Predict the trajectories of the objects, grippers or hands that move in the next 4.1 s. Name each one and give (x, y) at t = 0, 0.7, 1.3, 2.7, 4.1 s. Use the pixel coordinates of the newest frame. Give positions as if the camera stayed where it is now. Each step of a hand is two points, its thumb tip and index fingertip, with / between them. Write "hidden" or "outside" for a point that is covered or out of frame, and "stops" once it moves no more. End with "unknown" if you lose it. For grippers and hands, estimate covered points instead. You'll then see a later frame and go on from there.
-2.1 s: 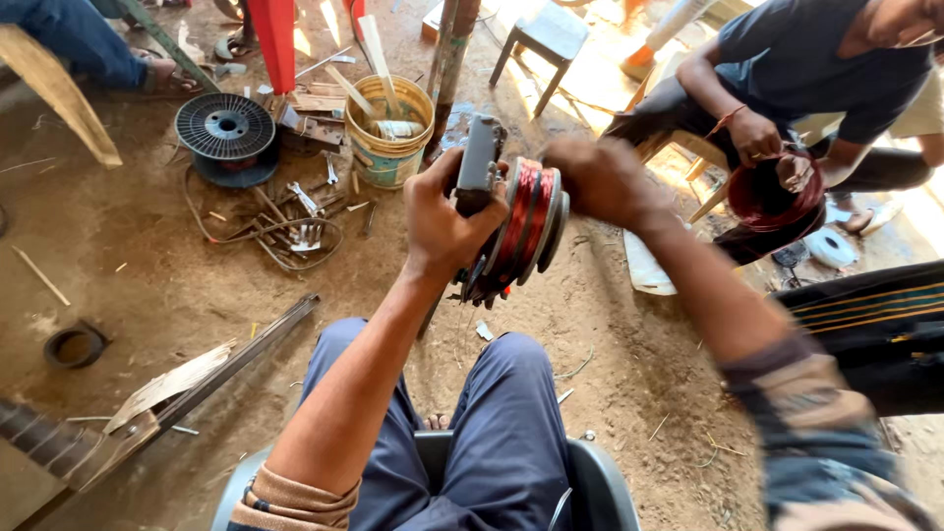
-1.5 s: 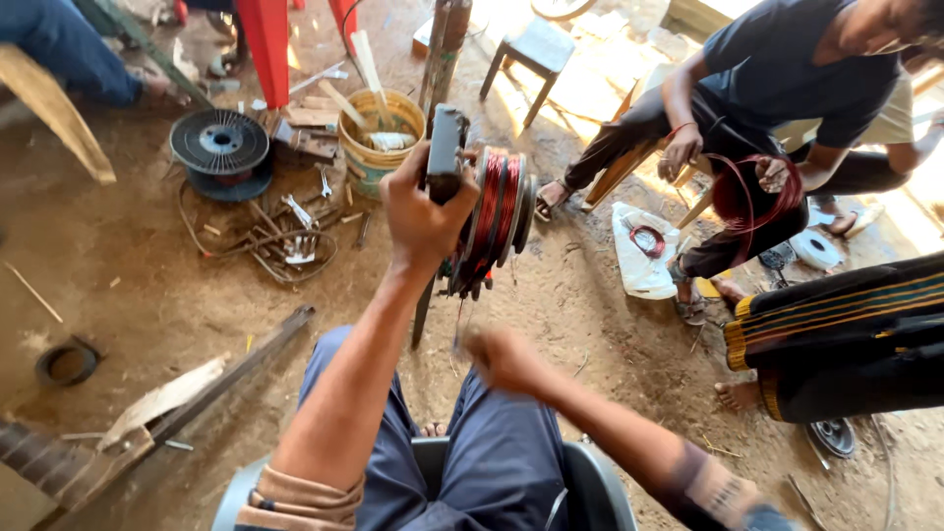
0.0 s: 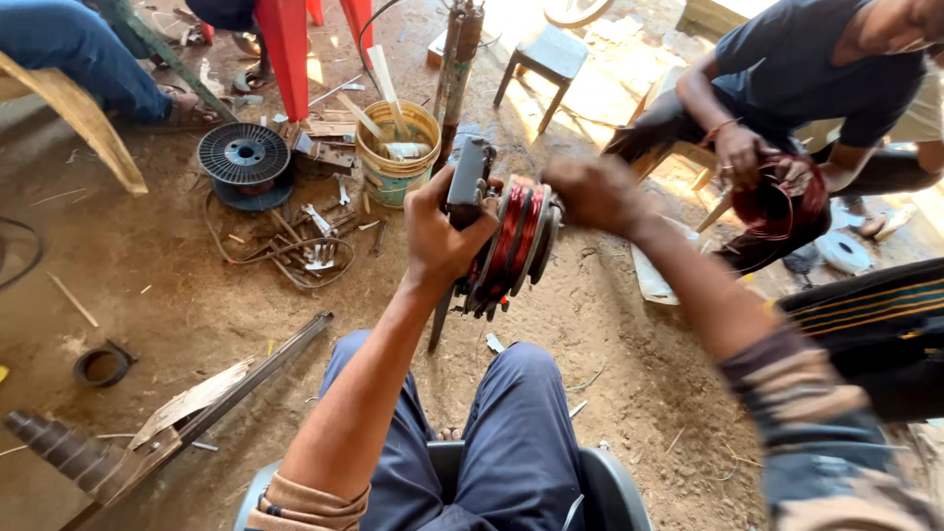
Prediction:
metal coil winding jig with red copper wire: (499, 239) (481, 224) (492, 225) (505, 229) (481, 223)
left hand: (488, 204)/(491, 182) (473, 178)/(471, 165) (483, 195)/(484, 174) (496, 196)/(503, 172) (487, 181)/(476, 162)
right hand: (561, 169)/(547, 170) (489, 362)/(499, 372) (511, 225)/(498, 198) (525, 207)/(523, 193) (491, 264)/(485, 251)

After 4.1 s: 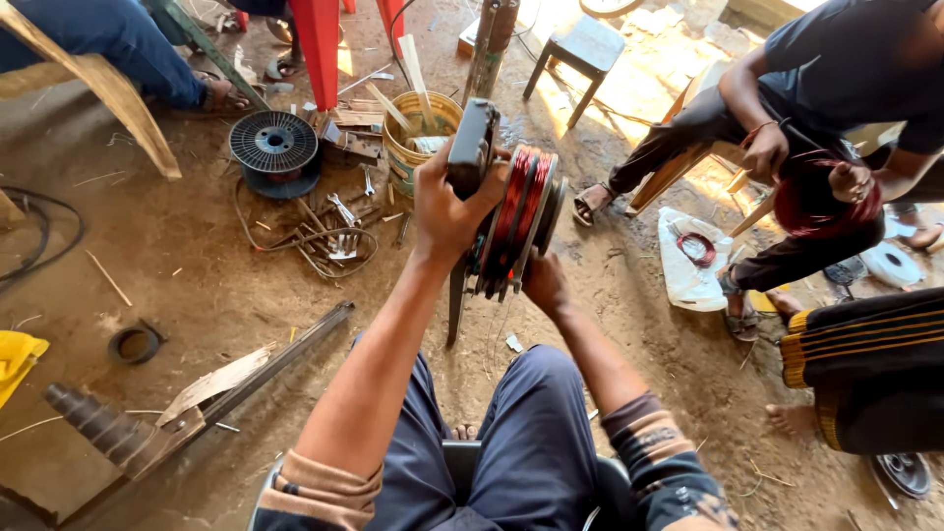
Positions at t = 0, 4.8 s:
right hand: (511, 257)/(505, 243) (509, 281)/(504, 286)

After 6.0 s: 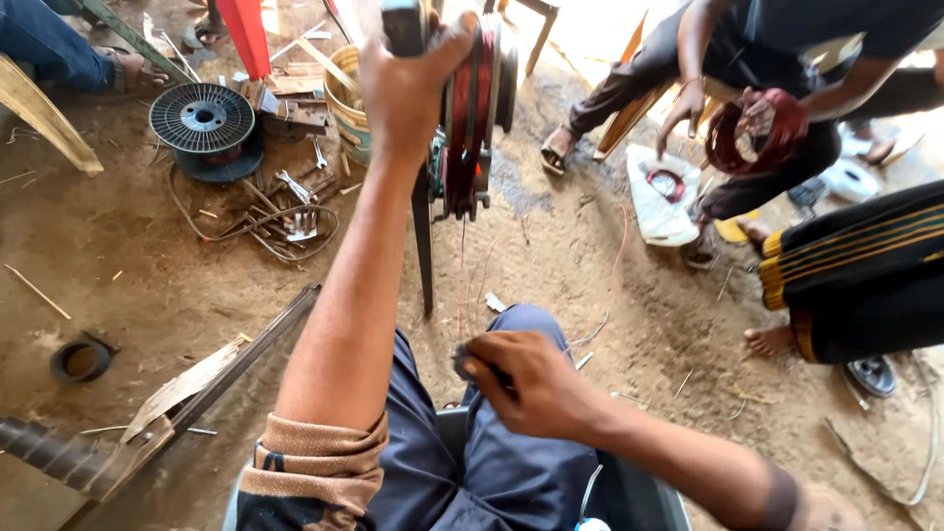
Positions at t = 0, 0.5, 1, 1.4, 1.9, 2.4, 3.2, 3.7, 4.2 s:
metal coil winding jig with red copper wire: (460, 103) (465, 158) (450, 172) (444, 275) (411, 406) (378, 388) (522, 161) hidden hidden
small blue cloth pad: (465, 361) (526, 67) (509, 190) (497, 281) (482, 385) (473, 384) hidden hidden (475, 283)
left hand: (467, 35)/(450, 50) (488, 97)/(454, 95) (463, 129)/(445, 111) (438, 252)/(449, 216) (340, 395)/(431, 370) (289, 370)/(358, 344) (515, 128)/(479, 91) unknown
right hand: (470, 368)/(479, 370) (533, 63)/(529, 63) (479, 181)/(480, 163) (495, 273)/(490, 252) (488, 392)/(486, 375) (482, 391)/(480, 374) (490, 232)/(490, 222) (471, 206)/(471, 203) (484, 282)/(484, 287)

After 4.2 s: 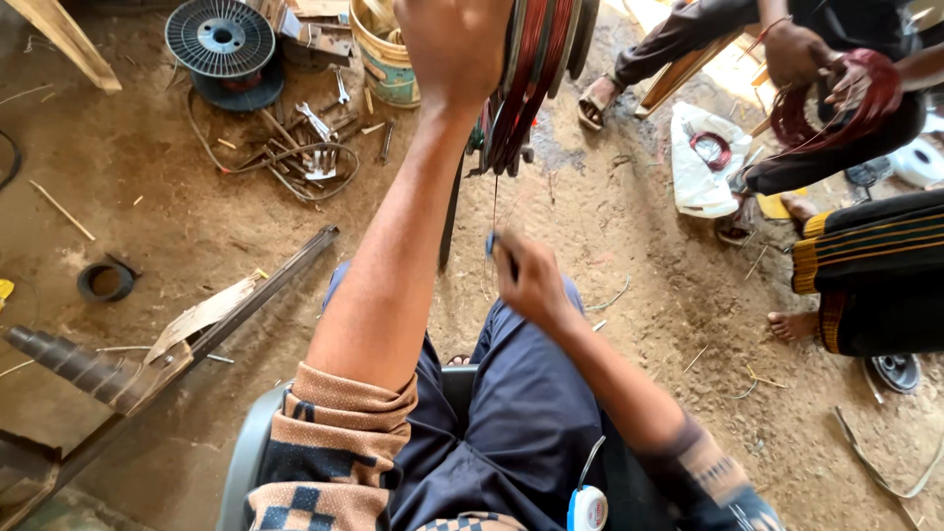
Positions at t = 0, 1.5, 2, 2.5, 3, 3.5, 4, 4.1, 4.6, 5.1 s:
metal coil winding jig with red copper wire: hidden (535, 84) (526, 94) (523, 84) (513, 75) (524, 112) (526, 115) (518, 107) (522, 107) (538, 106)
small blue cloth pad: (491, 245) (518, 270) (585, 70) (519, 191) (480, 261) (632, 3) (588, 135) (580, 159) (541, 277) (517, 283)
right hand: (500, 245)/(499, 250) (538, 288)/(526, 285) (615, 51)/(607, 44) (542, 128)/(524, 122) (491, 270)/(491, 268) (656, 25)/(657, 46) (515, 180)/(522, 182) (505, 202)/(511, 212) (570, 278)/(576, 281) (521, 137)/(511, 109)

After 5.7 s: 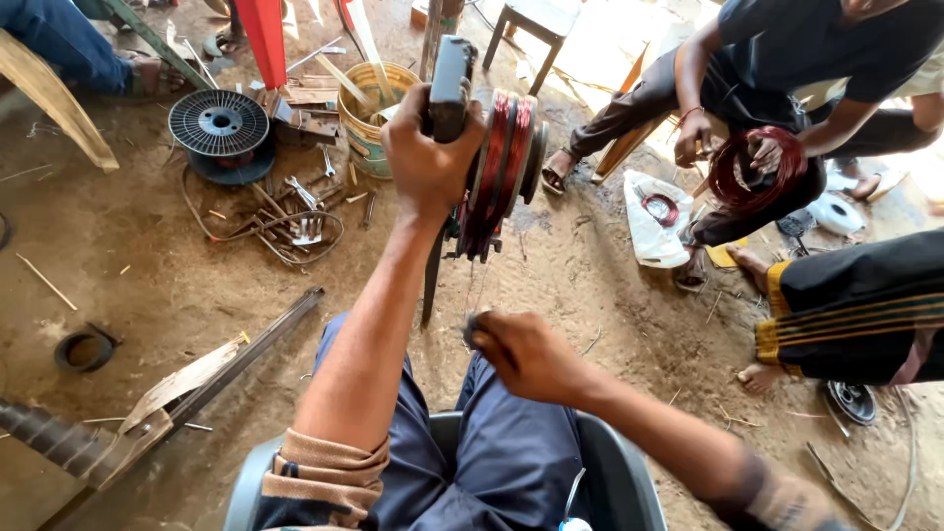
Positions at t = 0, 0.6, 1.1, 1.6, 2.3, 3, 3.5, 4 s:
metal coil winding jig with red copper wire: (484, 162) (495, 174) (505, 200) (481, 189) (486, 182) (500, 217) stops
small blue cloth pad: (475, 330) (534, 179) (542, 143) (546, 194) (556, 324) hidden hidden hidden
left hand: (473, 109)/(453, 109) (488, 138)/(472, 116) (496, 171)/(483, 148) (472, 151)/(455, 141) (475, 137)/(459, 127) (487, 190)/(470, 152) stops
right hand: (481, 339)/(486, 341) (540, 175)/(563, 194) (547, 144)/(555, 144) (478, 258)/(474, 253) (596, 345)/(578, 359) (546, 104)/(540, 109) unknown

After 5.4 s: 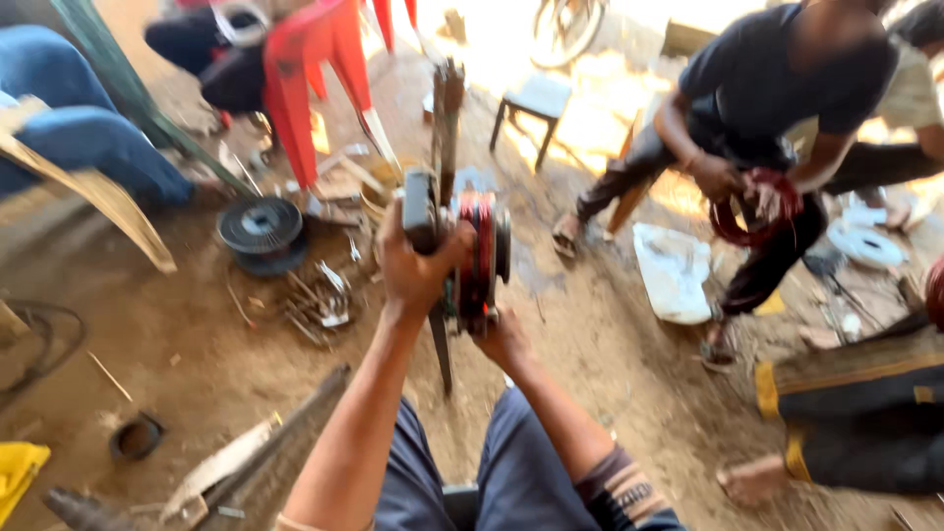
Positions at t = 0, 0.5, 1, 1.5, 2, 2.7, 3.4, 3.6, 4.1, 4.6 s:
metal coil winding jig with red copper wire: (460, 254) (461, 242) (459, 239) (463, 242) (466, 286) (460, 239) (459, 248) (451, 246) (461, 255) (478, 309)
small blue cloth pad: hidden hidden (473, 354) (519, 382) (511, 186) (490, 274) (473, 346) (477, 360) (498, 343) hidden
left hand: (468, 227)/(430, 203) (487, 228)/(449, 180) (488, 210)/(442, 176) (488, 214)/(441, 186) (494, 292)/(448, 244) (478, 224)/(444, 198) (469, 219)/(433, 194) (466, 217)/(429, 194) (480, 234)/(439, 206) (504, 329)/(453, 261)
right hand: (471, 321)/(466, 303) (479, 313)/(471, 304) (482, 357)/(479, 357) (536, 391)/(543, 396) (531, 190)/(525, 188) (488, 313)/(475, 302) (480, 352)/(483, 352) (481, 364)/(484, 365) (507, 349)/(514, 354) (545, 320)/(547, 310)

